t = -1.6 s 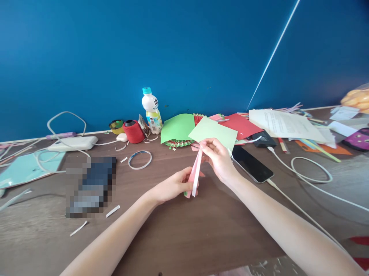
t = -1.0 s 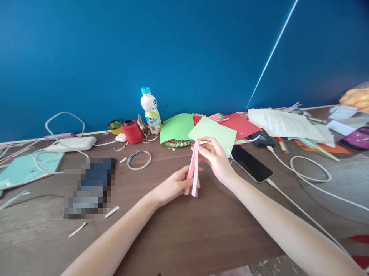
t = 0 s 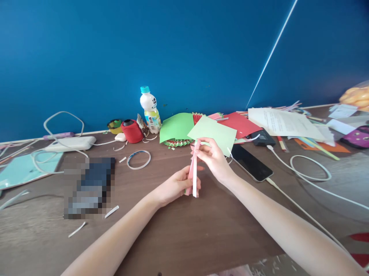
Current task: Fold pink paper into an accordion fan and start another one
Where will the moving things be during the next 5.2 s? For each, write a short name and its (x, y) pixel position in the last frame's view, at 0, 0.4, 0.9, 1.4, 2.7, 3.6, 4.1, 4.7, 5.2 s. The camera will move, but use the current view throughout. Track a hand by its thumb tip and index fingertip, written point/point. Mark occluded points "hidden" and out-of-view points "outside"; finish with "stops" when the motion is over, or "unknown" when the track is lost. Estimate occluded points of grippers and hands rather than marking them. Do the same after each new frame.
thin white tape backing strip: (195, 171) (194, 170) (192, 169) (192, 170) (192, 168) (191, 169) (191, 169) (191, 169) (192, 161)
left hand: (200, 181)/(203, 169) (200, 182)/(204, 168) (201, 182)/(205, 167) (201, 185)/(204, 167) (198, 186)/(202, 167) (197, 189)/(204, 164) (193, 194)/(205, 163) (195, 190)/(204, 163) (198, 190)/(204, 170)
right hand: (195, 149)/(199, 142) (195, 151)/(198, 147) (192, 155)/(194, 153) (191, 156)/(191, 154) (189, 167)/(188, 153) (190, 174)/(185, 153) (190, 177)/(183, 153) (191, 183)/(184, 154) (197, 150)/(194, 149)

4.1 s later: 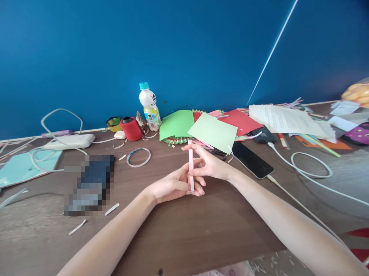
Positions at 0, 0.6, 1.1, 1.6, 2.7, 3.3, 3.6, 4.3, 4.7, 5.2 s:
pink accordion-folded paper fan with taped edge: (191, 166) (191, 165) (195, 162) (194, 152) (199, 149) stops
thin white tape backing strip: (191, 166) (191, 166) (192, 159) (194, 152) hidden hidden hidden hidden hidden hidden
left hand: (194, 191)/(205, 160) (195, 187)/(204, 161) (198, 187)/(205, 167) (184, 165)/(188, 161) (186, 162)/(187, 159) (187, 163)/(188, 159) (188, 164)/(188, 161) stops
right hand: (190, 175)/(183, 150) (191, 180)/(183, 151) (197, 147)/(194, 146) (206, 139)/(207, 137) (189, 158)/(184, 156) (187, 162)/(183, 158) (188, 163)/(184, 158) (188, 165)/(178, 158) (190, 163)/(179, 158) (188, 164)/(183, 161)

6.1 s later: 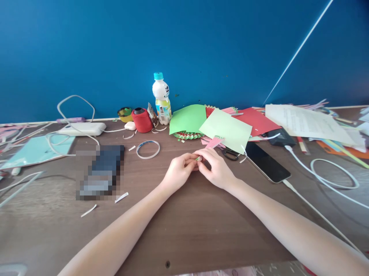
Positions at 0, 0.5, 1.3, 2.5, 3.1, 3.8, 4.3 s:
pink accordion-folded paper fan with taped edge: (210, 146) (210, 145) (207, 144) (206, 144) (208, 143) (210, 142) (199, 136)
left hand: (198, 163)/(201, 160) (197, 159)/(199, 156) (199, 161)/(201, 158) (199, 160)/(200, 156) (197, 159)/(196, 154) (198, 158)/(195, 160) (196, 158)/(193, 160)
right hand: (200, 162)/(194, 157) (203, 157)/(197, 153) (198, 160)/(201, 160) stops

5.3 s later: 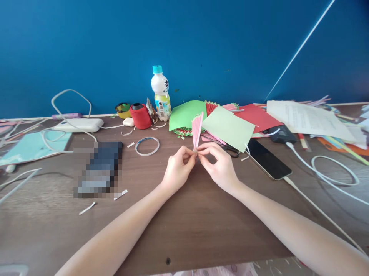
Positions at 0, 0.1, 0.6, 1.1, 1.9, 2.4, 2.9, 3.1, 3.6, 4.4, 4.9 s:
pink accordion-folded paper fan with taped edge: (197, 131) (195, 131) (195, 129) (201, 135) (192, 129) (207, 140) (206, 139) (210, 143) (203, 132) (179, 129) (177, 130)
pink accordion-folded paper fan with green ends: (231, 107) (231, 107) (231, 107) (231, 107) (231, 107) (231, 107) (231, 107) (231, 107) (231, 107) (232, 98) (207, 99)
thin white tape backing strip: hidden hidden hidden (204, 144) (210, 124) (226, 152) (229, 151) (241, 149) hidden hidden hidden
left hand: (196, 157)/(195, 159) (196, 156)/(194, 158) (196, 158)/(194, 160) (193, 151)/(189, 153) (180, 147)/(176, 148) (192, 155)/(189, 156) (199, 155)/(194, 152) (199, 156)/(200, 150) (192, 148)/(192, 146) (182, 148)/(188, 137) (182, 148)/(182, 141)
right hand: (202, 155)/(200, 159) (201, 155)/(199, 159) (201, 157)/(201, 161) (212, 146)/(212, 147) (262, 122)/(264, 122) (222, 128)/(221, 132) (221, 130)/(221, 135) (239, 123)/(233, 125) (248, 108)/(241, 104) (245, 101)/(240, 100) (219, 110)/(213, 104)

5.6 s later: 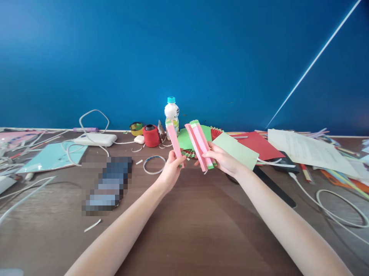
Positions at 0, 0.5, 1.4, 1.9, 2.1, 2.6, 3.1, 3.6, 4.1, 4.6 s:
pink accordion-folded paper fan with green ends: (200, 146) (190, 151) (188, 150) (188, 151) (188, 152) (185, 152) (195, 150) (202, 148) (206, 161) (210, 163)
thin white tape backing strip: (206, 172) (196, 177) (201, 191) stops
left hand: (186, 157)/(182, 153) (187, 152)/(185, 150) (185, 152)/(183, 150) (186, 156)/(185, 153) (186, 157)/(185, 154) (190, 160)/(189, 157) (190, 155)/(188, 158) (180, 145)/(184, 159) (183, 150)/(187, 159) (180, 149)/(181, 146)
right hand: (203, 155)/(198, 147) (196, 158)/(187, 152) (194, 153)/(185, 150) (196, 154)/(189, 146) (193, 156)/(187, 144) (194, 161)/(185, 149) (196, 157)/(189, 149) (203, 154)/(196, 145) (205, 150)/(197, 154) (205, 154)/(196, 153)

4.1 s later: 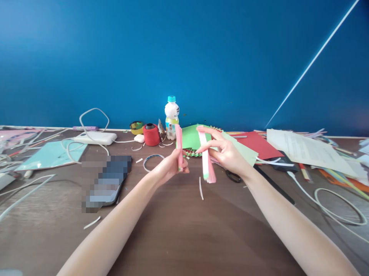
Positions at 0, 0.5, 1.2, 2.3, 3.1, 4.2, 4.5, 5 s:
pink accordion-folded paper fan with taped edge: (179, 147) (174, 143) (179, 145) (184, 150) (178, 150) (177, 151) (179, 153) (186, 155)
pink accordion-folded paper fan with green ends: (206, 156) (211, 158) (211, 165) (199, 170) (201, 167) (195, 168) (202, 168) (204, 165)
left hand: (183, 148)/(187, 157) (180, 147)/(181, 145) (183, 143)/(182, 148) (192, 148)/(190, 149) (187, 146)/(183, 150) (190, 150)/(187, 151) (190, 146)/(191, 148) (191, 149)/(190, 148)
right hand: (205, 148)/(197, 151) (205, 151)/(196, 150) (198, 157)/(203, 146) (192, 163)/(197, 150) (193, 153)/(189, 140) (191, 158)/(184, 142) (196, 152)/(192, 139) (198, 148)/(196, 134)

